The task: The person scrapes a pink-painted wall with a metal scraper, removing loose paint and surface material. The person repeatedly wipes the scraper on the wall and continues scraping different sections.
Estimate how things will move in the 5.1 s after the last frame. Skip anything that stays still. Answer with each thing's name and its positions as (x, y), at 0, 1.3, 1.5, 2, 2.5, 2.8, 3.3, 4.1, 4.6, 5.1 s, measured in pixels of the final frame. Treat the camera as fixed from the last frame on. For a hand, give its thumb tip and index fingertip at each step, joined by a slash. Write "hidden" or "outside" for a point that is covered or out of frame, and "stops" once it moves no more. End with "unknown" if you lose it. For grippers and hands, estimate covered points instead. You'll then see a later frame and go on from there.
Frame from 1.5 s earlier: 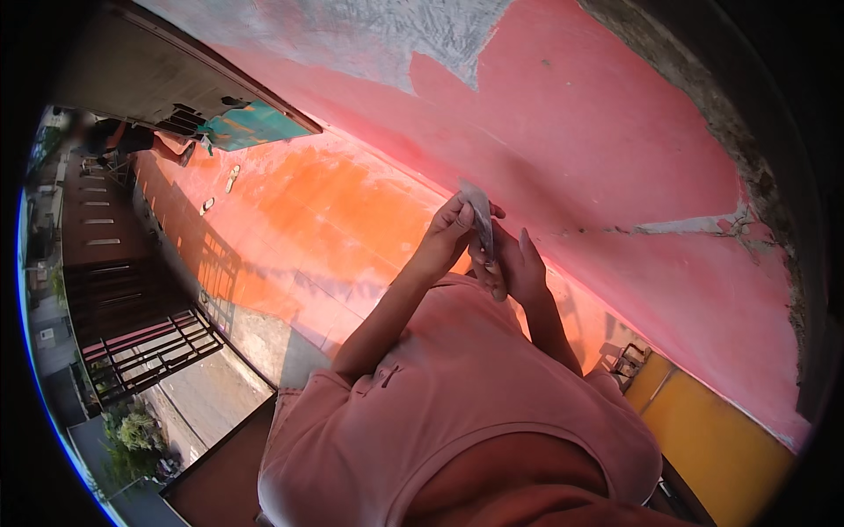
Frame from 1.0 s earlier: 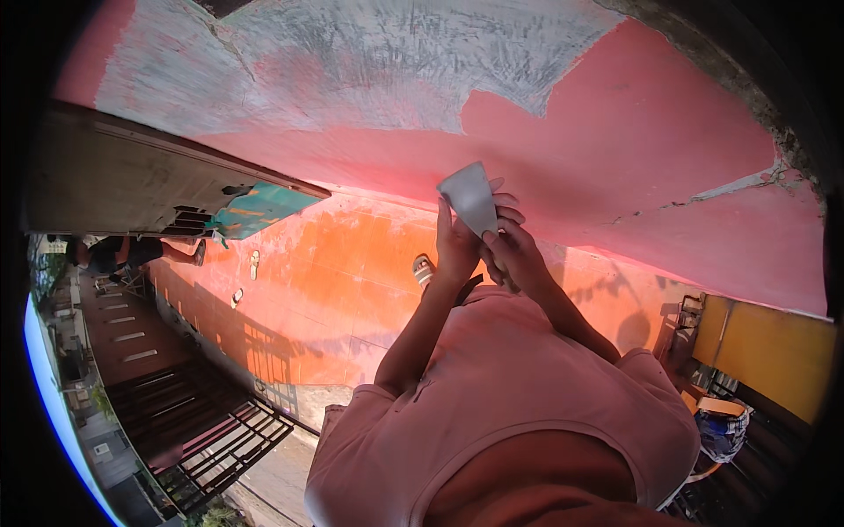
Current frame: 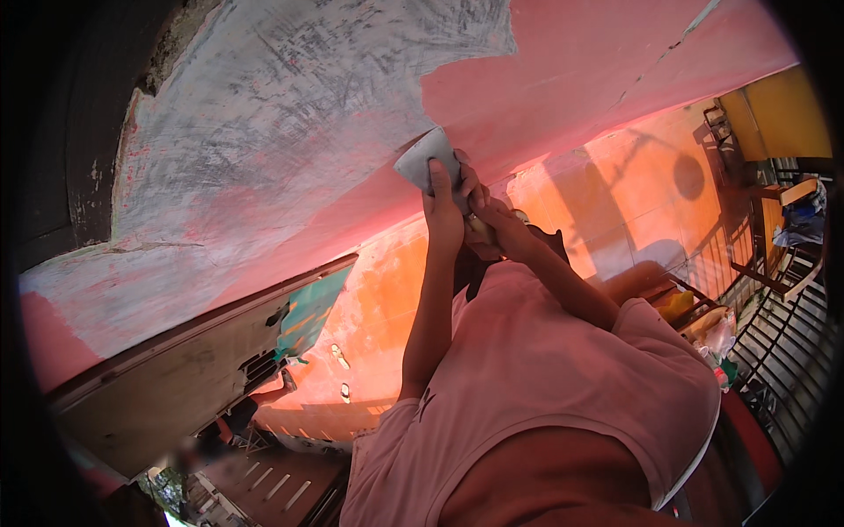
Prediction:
metal scraper with wooden handle: (447, 179) (427, 181) (430, 187) (427, 178) (420, 175) (411, 160) (418, 165) (411, 158) (422, 170) (405, 130)
left hand: (427, 161)/(465, 159) (400, 150)/(446, 159) (409, 155)/(448, 164) (409, 145)/(449, 156) (405, 138)/(442, 151) (398, 126)/(441, 141) (398, 124)/(442, 138) (390, 120)/(441, 135) (398, 125)/(444, 142) (366, 83)/(434, 99)
right hand: (476, 203)/(464, 213) (455, 206)/(451, 225) (455, 211)/(451, 230) (454, 204)/(447, 224) (454, 204)/(443, 227) (453, 194)/(441, 221) (452, 197)/(441, 223) (445, 195)/(435, 218) (453, 200)/(438, 223) (446, 170)/(432, 196)

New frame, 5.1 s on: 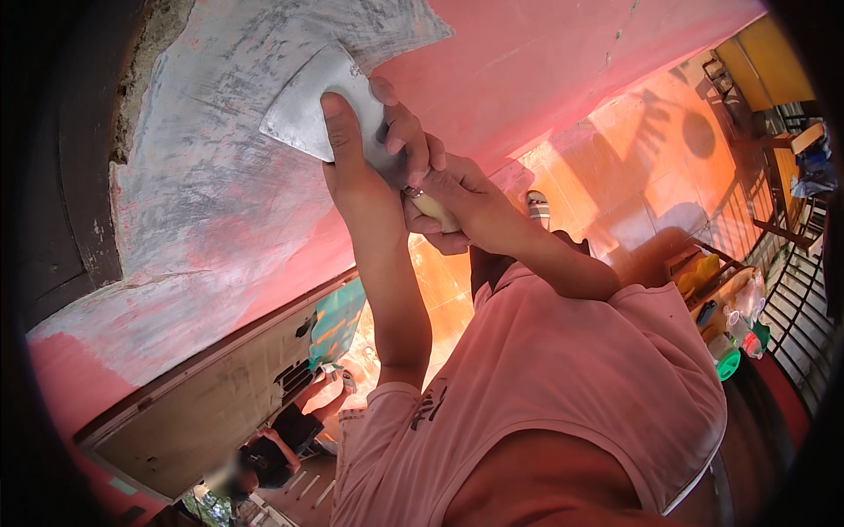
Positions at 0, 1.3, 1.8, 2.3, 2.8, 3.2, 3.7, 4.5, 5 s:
metal scraper with wooden handle: (368, 134) (438, 192) (435, 156) (419, 138) (428, 160) (432, 156) (434, 151) (455, 152) (453, 149)
left hand: (316, 100)/(389, 99) (390, 180)/(423, 149) (395, 131)/(475, 139) (362, 120)/(462, 138) (379, 140)/(466, 158) (388, 134)/(472, 157) (389, 129)/(475, 146) (426, 138)/(479, 153) (424, 132)/(476, 151)
right hand: (421, 165)/(411, 193) (462, 219)/(436, 223) (453, 176)/(434, 175) (433, 170)/(438, 125) (445, 180)/(460, 136) (446, 180)/(458, 140) (445, 175)/(457, 136) (446, 169)/(457, 143) (447, 169)/(450, 151)

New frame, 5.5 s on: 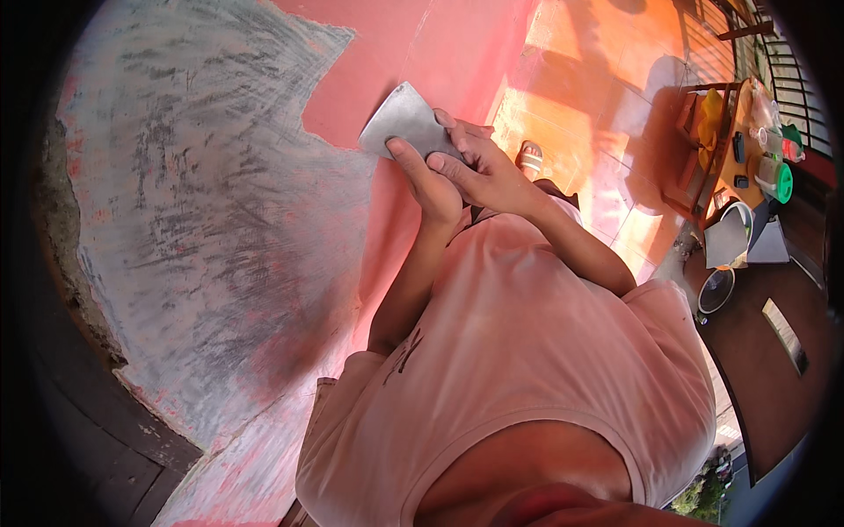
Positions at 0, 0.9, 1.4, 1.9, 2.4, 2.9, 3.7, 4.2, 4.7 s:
metal scraper with wooden handle: (426, 137) (415, 133) (429, 145) (419, 143) (415, 138) (413, 145) (409, 146) (405, 180) (424, 227)
left hand: (386, 146)/(453, 123) (378, 146)/(450, 117) (380, 144)/(450, 120) (371, 143)/(445, 114) (370, 141)/(445, 119) (358, 140)/(436, 117) (357, 138)/(438, 119) (362, 156)/(433, 158) (439, 209)/(462, 219)
right hand: (435, 163)/(426, 157) (429, 159)/(414, 133) (435, 161)/(425, 137) (433, 161)/(433, 175) (430, 157)/(425, 170) (423, 164)/(423, 176) (418, 161)/(429, 189) (480, 177)/(471, 174) (449, 194)/(440, 199)

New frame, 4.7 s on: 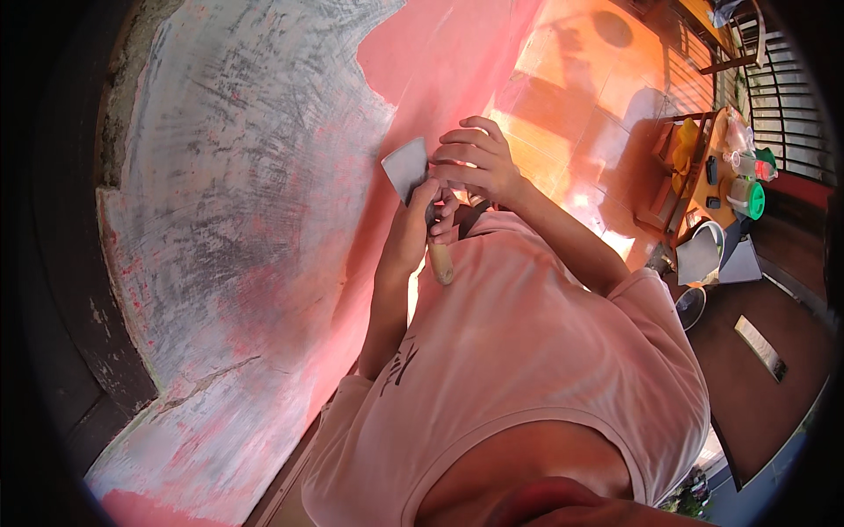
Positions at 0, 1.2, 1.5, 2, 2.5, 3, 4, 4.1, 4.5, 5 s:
metal scraper with wooden handle: (419, 195) (471, 83) (452, 103) (448, 106) (422, 83) (450, 97) (445, 100) (445, 99) (443, 95) (437, 98)
left hand: (435, 177)/(454, 191) (509, 123)/(522, 113) (496, 137)/(497, 130) (488, 142)/(481, 139) (469, 123)/(458, 122) (494, 132)/(483, 129) (492, 129)/(481, 122) (490, 128)/(480, 123) (487, 126)/(479, 120) (476, 130)/(466, 128)
right hand: (443, 169)/(436, 170) (444, 62)/(440, 65) (429, 86)/(434, 100) (428, 93)/(438, 104) (397, 75)/(405, 85) (431, 87)/(442, 98) (424, 91)/(433, 98) (424, 91)/(431, 98) (423, 91)/(430, 93) (412, 93)/(422, 100)

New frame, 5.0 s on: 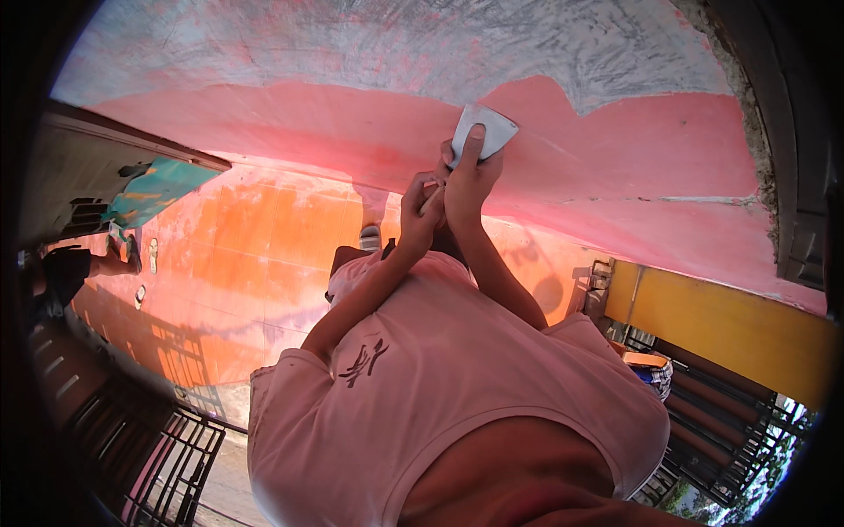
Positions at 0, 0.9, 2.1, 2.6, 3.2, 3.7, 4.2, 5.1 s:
metal scraper with wooden handle: (470, 146) (462, 152) (477, 154) (458, 153) (455, 153) (457, 151) (465, 143) (481, 130)
left hand: (441, 188)/(440, 178) (438, 203)/(438, 189) (446, 197)/(451, 190) (427, 194)/(427, 193) (417, 190)/(416, 188) (421, 190)/(419, 187) (428, 186)/(427, 186) (436, 178)/(435, 174)
right hand: (478, 124)/(467, 133) (474, 132)/(463, 143) (493, 136)/(483, 142) (479, 136)/(468, 141) (477, 134)/(464, 138) (478, 131)/(469, 131) (489, 124)/(476, 127) (494, 118)/(481, 121)

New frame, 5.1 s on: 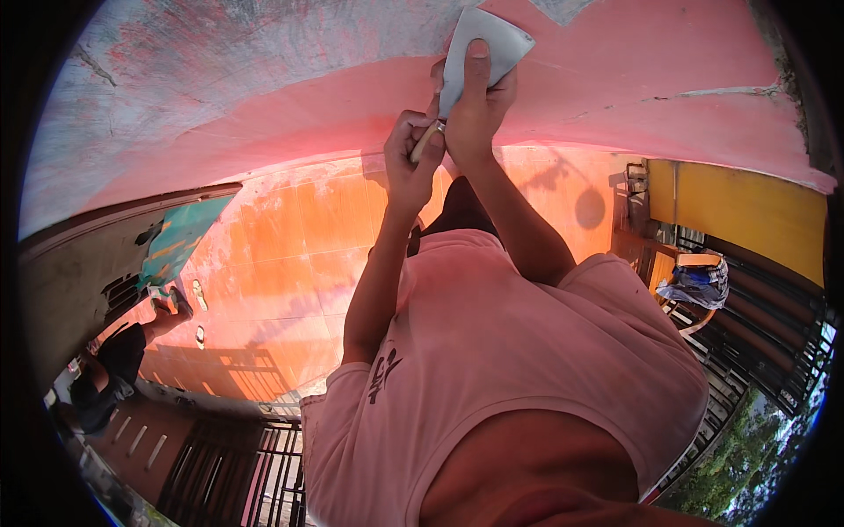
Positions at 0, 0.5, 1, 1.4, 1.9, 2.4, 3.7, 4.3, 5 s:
metal scraper with wooden handle: (462, 74) (453, 103) (457, 99) (468, 86) (461, 84) (475, 70) (585, 83) (583, 68) (581, 65)
left hand: (434, 137)/(432, 134) (437, 154)/(437, 151) (446, 153)/(444, 148) (451, 149)/(449, 145) (440, 143)/(439, 136) (444, 143)/(442, 138) (571, 149)/(584, 146) (573, 136)/(586, 130) (568, 135)/(585, 125)
right hand: (469, 59)/(458, 65) (458, 72)/(451, 76) (466, 70)/(456, 79) (476, 56)/(464, 68) (478, 46)/(460, 62) (486, 42)/(469, 57) (567, 62)/(570, 55) (563, 52)/(563, 37) (553, 45)/(552, 24)

